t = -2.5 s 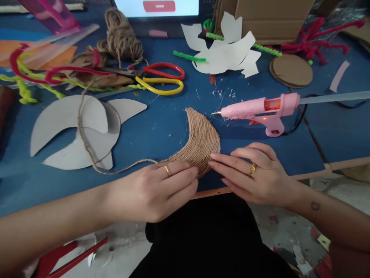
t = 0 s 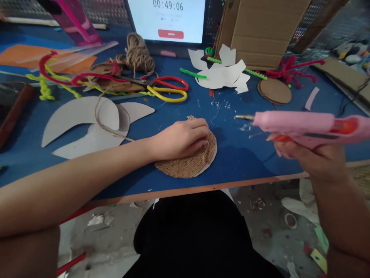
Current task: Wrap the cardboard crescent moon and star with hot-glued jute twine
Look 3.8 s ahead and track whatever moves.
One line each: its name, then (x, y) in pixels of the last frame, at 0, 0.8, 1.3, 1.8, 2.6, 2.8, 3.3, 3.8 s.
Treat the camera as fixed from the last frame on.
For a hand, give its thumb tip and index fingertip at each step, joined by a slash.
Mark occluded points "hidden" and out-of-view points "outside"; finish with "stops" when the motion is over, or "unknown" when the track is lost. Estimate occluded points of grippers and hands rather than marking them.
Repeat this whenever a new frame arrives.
pink hot glue gun: (315, 129) (258, 182) (267, 187) (259, 187) (257, 189) (256, 189) (267, 184) (270, 187)
twine-covered cardboard crescent moon: (195, 160) (195, 163) (195, 163) (196, 163) (196, 164) (197, 164) (207, 162) (209, 162)
jute twine strand: (124, 137) (127, 139) (127, 139) (127, 139) (127, 139) (128, 139) (137, 140) (140, 140)
left hand: (206, 140)/(206, 143) (207, 138)/(206, 141) (208, 138)/(207, 139) (208, 139)/(208, 139) (208, 139)/(207, 138) (207, 139)/(208, 139) (208, 134)/(213, 135) (208, 134)/(213, 134)
right hand: (280, 144)/(272, 140) (249, 182)/(252, 180) (260, 178)/(260, 183) (255, 179)/(259, 184) unknown

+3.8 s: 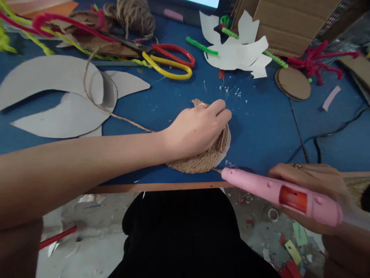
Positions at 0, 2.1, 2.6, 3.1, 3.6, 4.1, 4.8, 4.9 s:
pink hot glue gun: (282, 195) (282, 192) (290, 172) (286, 183) (280, 195) (325, 132) (300, 113) (300, 113)
twine-covered cardboard crescent moon: (208, 156) (207, 157) (207, 157) (207, 157) (208, 157) (208, 156) (216, 135) (216, 135)
jute twine strand: (127, 120) (128, 120) (128, 121) (127, 121) (127, 121) (127, 120) (126, 125) (128, 128)
left hand: (212, 123)/(217, 124) (213, 123)/(217, 125) (214, 123)/(218, 124) (214, 123)/(217, 124) (214, 123)/(218, 124) (218, 123)/(216, 125) (208, 171)/(205, 173) (206, 182)/(204, 185)
right hand: (273, 188)/(280, 193) (273, 188)/(282, 192) (275, 178)/(299, 187) unknown

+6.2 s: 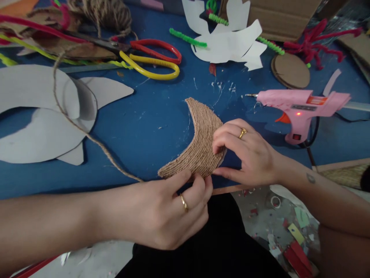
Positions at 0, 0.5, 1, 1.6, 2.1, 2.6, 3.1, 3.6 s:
pink hot glue gun: (302, 107) (302, 107) (302, 107) (302, 107) (302, 107) (302, 107) (303, 106) (327, 126)
twine-covered cardboard crescent moon: (203, 145) (202, 145) (201, 145) (201, 145) (202, 145) (210, 142) (214, 136) (212, 134)
jute twine strand: (110, 156) (109, 155) (107, 154) (106, 154) (103, 151) (102, 149) (101, 145) (104, 146)
left hand: (198, 215)/(202, 199) (192, 220)/(198, 206) (196, 215)/(200, 204) (196, 213)/(199, 203) (197, 210)/(200, 201) (204, 206)/(205, 200) (205, 192)/(207, 194) (210, 188)/(209, 191)
right hand: (213, 173)/(218, 155) (211, 176)/(217, 155) (213, 173)/(216, 156) (213, 174)/(215, 157) (212, 166)/(215, 154) unknown

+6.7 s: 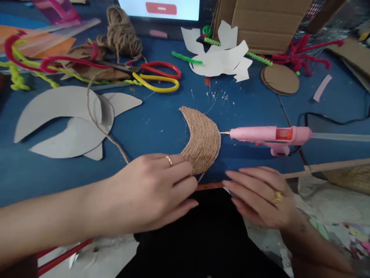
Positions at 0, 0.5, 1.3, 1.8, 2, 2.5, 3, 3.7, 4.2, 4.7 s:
red and yellow handled scissors: (135, 73) (135, 73) (135, 73) (142, 75) (145, 76) (170, 131) (236, 197) (236, 185) (218, 183) (217, 184)
twine-covered cardboard crescent moon: (203, 143) (203, 143) (200, 138) (194, 154) (197, 149) (188, 165) (208, 149) stops
jute twine strand: (114, 143) (117, 156) (115, 166) (112, 164) (112, 162) (112, 175) (108, 186) (109, 196) (114, 198) (114, 167)
left hand: (195, 196)/(188, 191) (195, 186)/(193, 184) (186, 199)/(186, 202) (182, 200)/(182, 201) (182, 198)/(183, 200) (184, 197)/(185, 198) (196, 193)/(195, 193) (201, 195)/(197, 192) (208, 195)/(205, 193) (192, 183)/(198, 159)
right hand: (237, 196)/(226, 184) (216, 186)/(206, 170) (204, 183)/(200, 173) unknown

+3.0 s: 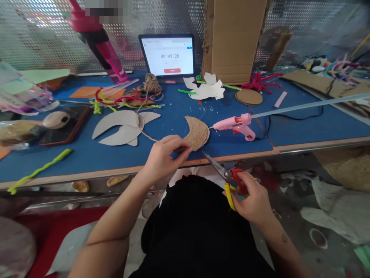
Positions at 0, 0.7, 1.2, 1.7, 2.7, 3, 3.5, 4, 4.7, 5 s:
red and yellow handled scissors: (227, 176) (229, 172) (214, 170) (213, 170) (214, 164) (214, 162) (214, 160) (214, 161) (241, 178) (245, 173)
left hand: (189, 149)/(189, 151) (192, 150)/(191, 152) (196, 151)/(195, 152) (189, 151)/(193, 141) (186, 153)/(191, 151) (185, 150)/(191, 148) (183, 148)/(192, 147) (185, 150)/(192, 149) (185, 153)/(190, 150) (185, 156)/(191, 151)
right hand: (227, 190)/(233, 175) (226, 186)/(240, 172) (211, 186)/(229, 176) (212, 184)/(228, 181) (212, 181)/(227, 173) (214, 178)/(227, 171) (210, 179)/(228, 170) (210, 177)/(224, 175) (239, 193)/(248, 192) (241, 188)/(248, 188)

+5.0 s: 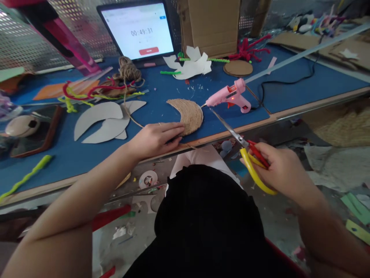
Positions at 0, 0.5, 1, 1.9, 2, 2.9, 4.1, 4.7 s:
red and yellow handled scissors: (244, 144) (148, 96) (144, 95) (136, 92) stops
twine-covered cardboard crescent moon: (190, 116) (185, 123) (184, 101) (188, 108) stops
jute twine strand: (136, 123) (134, 125) (155, 130) (166, 108) (167, 107) (145, 104) (150, 102) (180, 95)
left hand: (180, 139)/(185, 132) (180, 151)/(185, 149) (175, 151)/(183, 151) (170, 101)/(169, 105) (170, 99)/(170, 104) (181, 123)/(181, 121) (188, 108)/(187, 113) (178, 100)/(178, 101)
right hand: (243, 158)/(249, 157) (141, 86)/(150, 89) unknown

